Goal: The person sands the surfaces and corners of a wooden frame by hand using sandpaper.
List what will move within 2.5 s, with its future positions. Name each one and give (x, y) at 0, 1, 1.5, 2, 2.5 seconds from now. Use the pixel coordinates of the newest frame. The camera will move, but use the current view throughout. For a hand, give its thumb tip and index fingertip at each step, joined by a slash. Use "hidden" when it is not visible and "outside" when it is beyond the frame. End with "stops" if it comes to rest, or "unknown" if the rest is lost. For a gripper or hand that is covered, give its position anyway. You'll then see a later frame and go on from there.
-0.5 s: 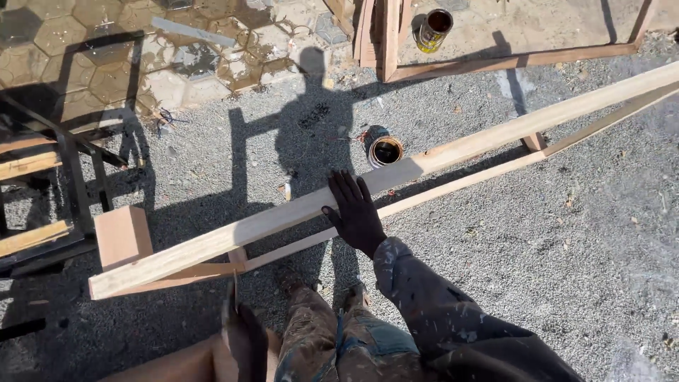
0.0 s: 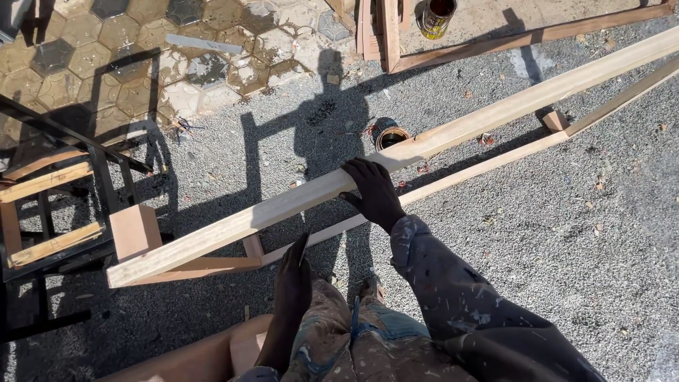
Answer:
piece of sandpaper: (303, 250) (120, 303) (84, 290) (99, 266) (69, 187)
left hand: (303, 257)/(305, 232) (136, 314)/(112, 296) (93, 303)/(76, 288) (103, 274)/(96, 259) (79, 192)/(64, 193)
right hand: (338, 195)/(341, 165) (195, 240)/(190, 223) (144, 251)/(131, 217) (146, 214)/(137, 173) (176, 192)/(145, 167)

